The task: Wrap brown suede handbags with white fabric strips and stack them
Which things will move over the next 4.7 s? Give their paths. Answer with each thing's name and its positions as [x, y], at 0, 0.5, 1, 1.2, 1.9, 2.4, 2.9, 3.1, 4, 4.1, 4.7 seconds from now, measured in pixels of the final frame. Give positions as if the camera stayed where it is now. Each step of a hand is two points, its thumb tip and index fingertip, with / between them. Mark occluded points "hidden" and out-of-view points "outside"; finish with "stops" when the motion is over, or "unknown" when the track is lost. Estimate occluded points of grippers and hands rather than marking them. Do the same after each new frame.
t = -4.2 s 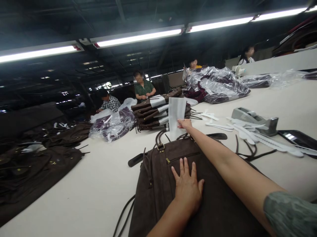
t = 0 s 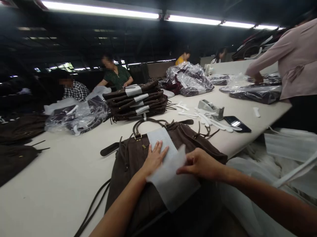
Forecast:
white fabric strip: [169, 170] [172, 164] [169, 159] [170, 159] [168, 162] [169, 156] [168, 159] [168, 160] [169, 159] [169, 159] [169, 154]
right hand: [177, 172]/[187, 173] [173, 148]/[179, 154] [170, 144]/[173, 151] [172, 142]/[174, 149] [166, 148]/[169, 151] [170, 158]/[169, 156] [178, 156]/[173, 143] [177, 157]/[172, 144] [162, 143]/[156, 137] [157, 148]/[154, 140] [161, 152]/[155, 138]

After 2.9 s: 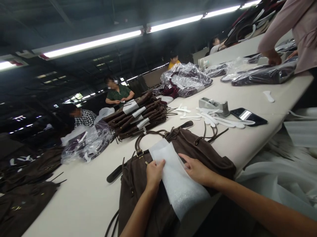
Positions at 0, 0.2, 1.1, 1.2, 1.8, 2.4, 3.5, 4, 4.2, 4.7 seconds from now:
piece of clear tape: hidden hidden hidden hidden hidden hidden [229, 107] [190, 118] [165, 147] [164, 152]
left hand: [165, 160]/[164, 164] [164, 161]/[163, 164] [159, 160]/[158, 167] [159, 160]/[158, 166] [169, 165]/[165, 152] [175, 170]/[170, 157] [173, 169]/[169, 155] [177, 170]/[170, 158] stops
right hand: [185, 170]/[178, 154] [185, 172]/[178, 156] [164, 160]/[157, 154] [161, 165]/[158, 155] [167, 167]/[159, 153] [214, 101]/[218, 97] [230, 107]/[230, 110] [192, 120]/[193, 121] [165, 144]/[167, 145] [162, 150]/[164, 149]

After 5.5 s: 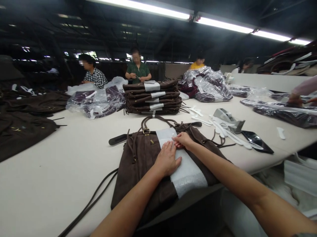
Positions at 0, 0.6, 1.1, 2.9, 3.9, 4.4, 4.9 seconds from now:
piece of clear tape: hidden hidden hidden [243, 129] [166, 141] [167, 142] [169, 145]
left hand: [181, 158]/[176, 145] [181, 158]/[176, 146] [179, 157]/[176, 145] [174, 155]/[172, 145] [173, 156]/[175, 151] [173, 157]/[176, 150] [172, 157]/[174, 155]
right hand: [170, 138]/[176, 138] [180, 144]/[176, 141] [177, 147]/[171, 137] [247, 129]/[247, 131] [167, 137]/[167, 136] [166, 139]/[168, 139] [170, 146]/[177, 146]

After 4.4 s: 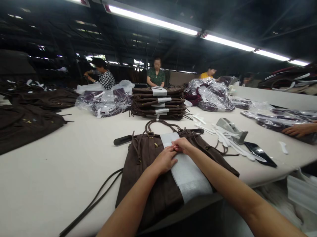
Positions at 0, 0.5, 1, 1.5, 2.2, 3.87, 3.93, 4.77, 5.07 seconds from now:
piece of clear tape: hidden hidden hidden hidden hidden [248, 138] [247, 141] [168, 147] [167, 148]
left hand: [177, 161]/[180, 155] [176, 162]/[178, 159] [177, 162]/[179, 158] [177, 163]/[179, 160] [173, 179]/[180, 172] [168, 162]/[170, 153] [169, 161]/[171, 153] [173, 163]/[172, 153] [172, 164]/[173, 154]
right hand: [170, 143]/[173, 143] [174, 150]/[181, 150] [176, 153]/[172, 145] [171, 146]/[168, 140] [240, 161]/[231, 154] [250, 139]/[250, 142] [250, 141]/[250, 143] [167, 142]/[168, 142] [167, 144]/[168, 143]

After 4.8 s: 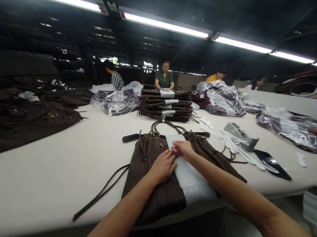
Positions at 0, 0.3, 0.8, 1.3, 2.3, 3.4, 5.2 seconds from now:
brown suede handbag: [179, 171] [179, 171] [179, 171] [179, 171] [179, 171] [180, 168] [181, 164]
white fabric strip: [187, 170] [187, 170] [187, 170] [187, 170] [187, 170] [185, 166] [183, 164]
left hand: [177, 164]/[177, 155] [177, 165]/[177, 155] [176, 165]/[177, 155] [175, 166]/[178, 155] [170, 166]/[173, 161] [139, 154]/[138, 158] unknown
right hand: [172, 143]/[173, 143] [173, 145]/[174, 144] [175, 150]/[179, 150] [176, 150]/[169, 143] [226, 165]/[217, 158] [210, 153]/[211, 160] [209, 153]/[208, 156]

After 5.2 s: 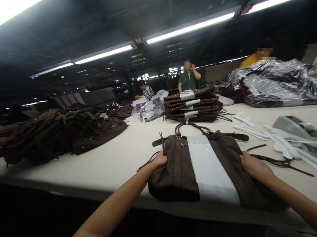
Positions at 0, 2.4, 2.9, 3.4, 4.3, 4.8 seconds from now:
brown suede handbag: [206, 166] [197, 157] [197, 158] [192, 151] [193, 152] [192, 154]
white fabric strip: [209, 166] [199, 156] [199, 158] [192, 150] [192, 151] [192, 153]
right hand: [241, 155]/[241, 159] [231, 150]/[234, 147] [233, 153]/[232, 150] [229, 154]/[229, 147] [236, 158]/[241, 155] [233, 158]/[237, 161]

